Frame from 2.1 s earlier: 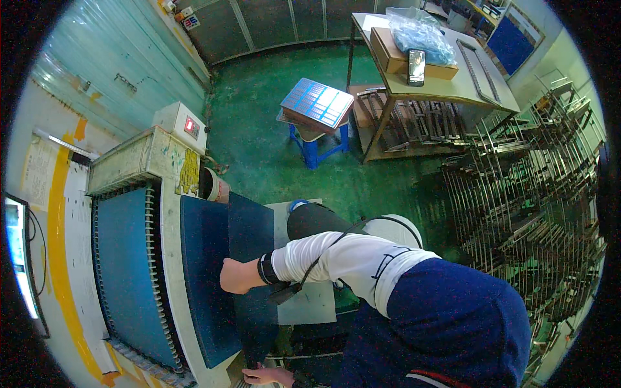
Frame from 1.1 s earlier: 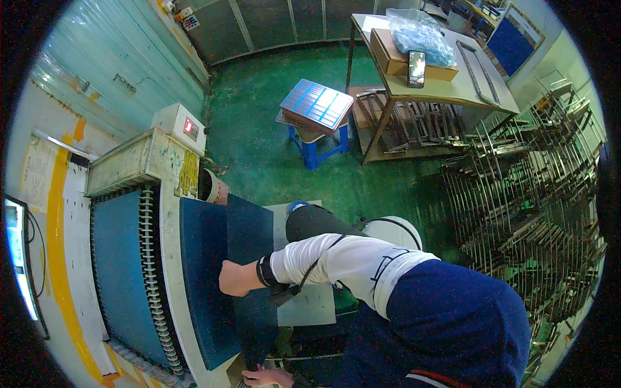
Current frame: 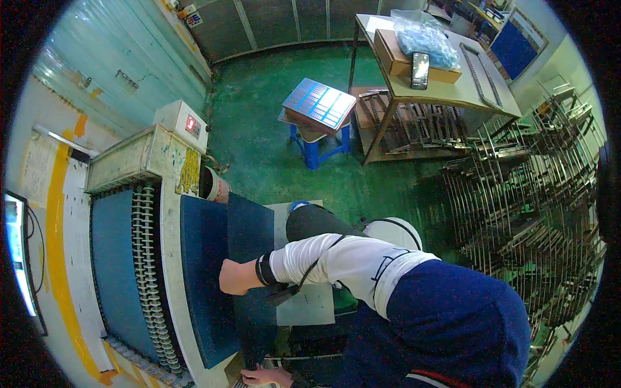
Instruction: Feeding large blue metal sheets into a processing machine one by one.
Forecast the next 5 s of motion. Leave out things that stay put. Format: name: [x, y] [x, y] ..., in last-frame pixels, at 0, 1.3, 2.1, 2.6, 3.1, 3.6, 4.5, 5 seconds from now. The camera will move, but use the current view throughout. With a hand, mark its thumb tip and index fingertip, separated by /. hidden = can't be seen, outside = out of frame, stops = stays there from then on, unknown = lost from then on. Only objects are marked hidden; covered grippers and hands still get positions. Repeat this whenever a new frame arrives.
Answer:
large blue metal sheet: [251, 264] [259, 266] [258, 266] [260, 262] [226, 293] [100, 314] [137, 298] [129, 291]
left hand: [243, 372]/[243, 371] [247, 373]/[247, 372] [246, 372]/[249, 370] [248, 369]/[243, 371] [256, 387]/[259, 382] [288, 348]/[291, 344] [294, 342]/[297, 340] [292, 342]/[294, 339]
right hand: [242, 288]/[238, 284] [247, 291]/[244, 288] [247, 292]/[243, 288] [248, 292]/[245, 288] [233, 282]/[229, 280] [186, 275]/[185, 273] [200, 301]/[203, 297] [192, 300]/[195, 298]

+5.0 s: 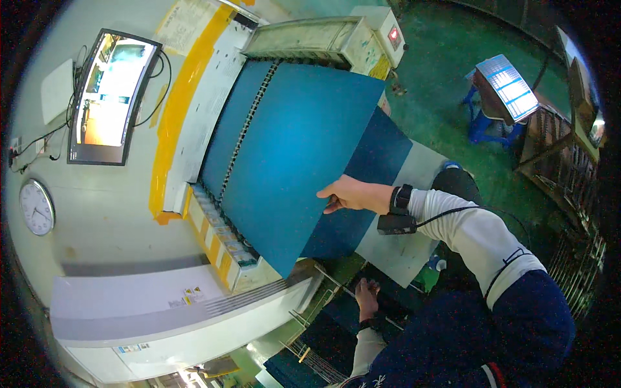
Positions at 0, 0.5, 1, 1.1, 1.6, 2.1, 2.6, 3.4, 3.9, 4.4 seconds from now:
large blue metal sheet: [291, 155] [299, 151] [345, 129] [344, 126] [333, 123] stops
large blue metal sheet: [364, 179] [364, 179] [364, 179] [364, 179] [364, 179] [364, 179] [376, 172] [374, 181] [377, 180] [363, 189]
left hand: [363, 281]/[366, 279] [342, 278]/[340, 281] [286, 260]/[280, 259] [289, 258]/[281, 255] [280, 252]/[287, 257] [274, 266]/[269, 265] [285, 258]/[285, 260] [291, 273]/[288, 271] [286, 272]/[284, 268] [296, 276]/[296, 276]
right hand: [317, 193]/[321, 192] [317, 207]/[310, 197] [306, 192]/[312, 201] [308, 187]/[315, 196] [320, 181]/[321, 183] [312, 195]/[314, 196] [346, 193]/[343, 186] [345, 200]/[340, 194] [348, 201]/[344, 194] [350, 196]/[346, 192]

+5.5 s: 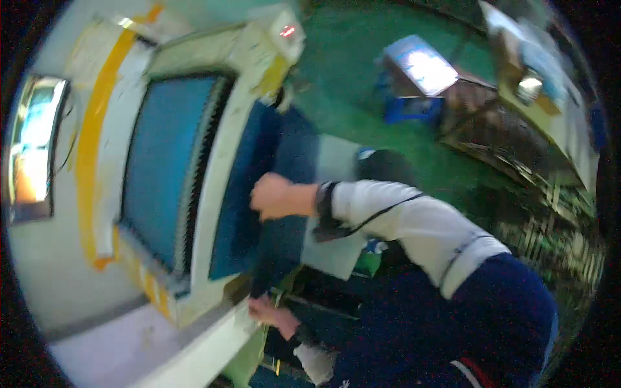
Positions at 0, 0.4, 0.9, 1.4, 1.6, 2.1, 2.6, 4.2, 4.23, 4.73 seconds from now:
large blue metal sheet: [286, 199] [311, 200] [310, 207] [305, 197] [300, 197] [304, 203] [308, 205] [167, 152] [194, 130] [191, 190]
large blue metal sheet: [243, 189] [243, 189] [243, 189] [243, 189] [243, 189] [260, 184] [265, 185] [267, 216] [278, 206] [276, 187]
left hand: [250, 301]/[251, 301] [249, 300]/[251, 298] [253, 304]/[256, 303] [251, 304]/[251, 302] [248, 305]/[247, 302] [244, 304]/[242, 300] [243, 297]/[241, 297] [230, 304]/[226, 300] [232, 299]/[228, 295] [243, 295]/[233, 296]
right hand: [264, 217]/[267, 206] [276, 230]/[276, 216] [281, 234]/[280, 220] [268, 230]/[263, 216] [262, 235]/[255, 225] [269, 228]/[267, 224] [278, 224]/[281, 220] [223, 184]/[210, 173] [231, 183]/[218, 173] [241, 234]/[230, 226]

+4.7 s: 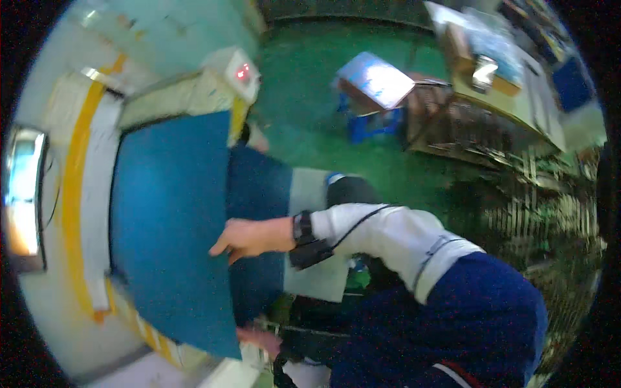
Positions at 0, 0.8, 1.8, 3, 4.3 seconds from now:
large blue metal sheet: [175, 228] [160, 234] [181, 208] [173, 200] [162, 213]
large blue metal sheet: [257, 218] [253, 224] [255, 219] [259, 218] [285, 235]
right hand: [228, 266]/[217, 260] [221, 261]/[216, 255] [201, 248]/[205, 247] [195, 255]/[199, 255] [266, 272]/[263, 256]

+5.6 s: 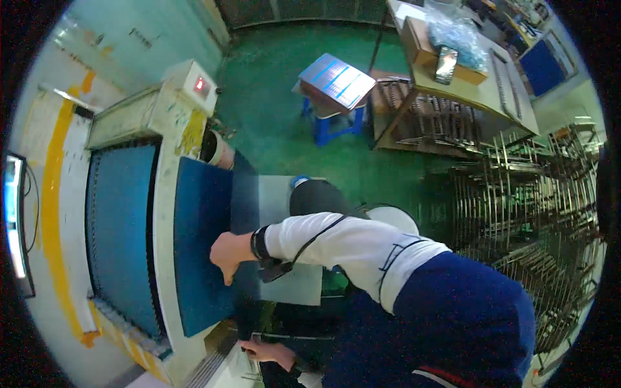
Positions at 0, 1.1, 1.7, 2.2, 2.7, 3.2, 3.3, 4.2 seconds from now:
large blue metal sheet: [245, 238] [251, 252] [246, 245] stops
large blue metal sheet: [201, 242] [230, 236] stops
right hand: [233, 283]/[232, 264] [225, 268]/[223, 258] stops

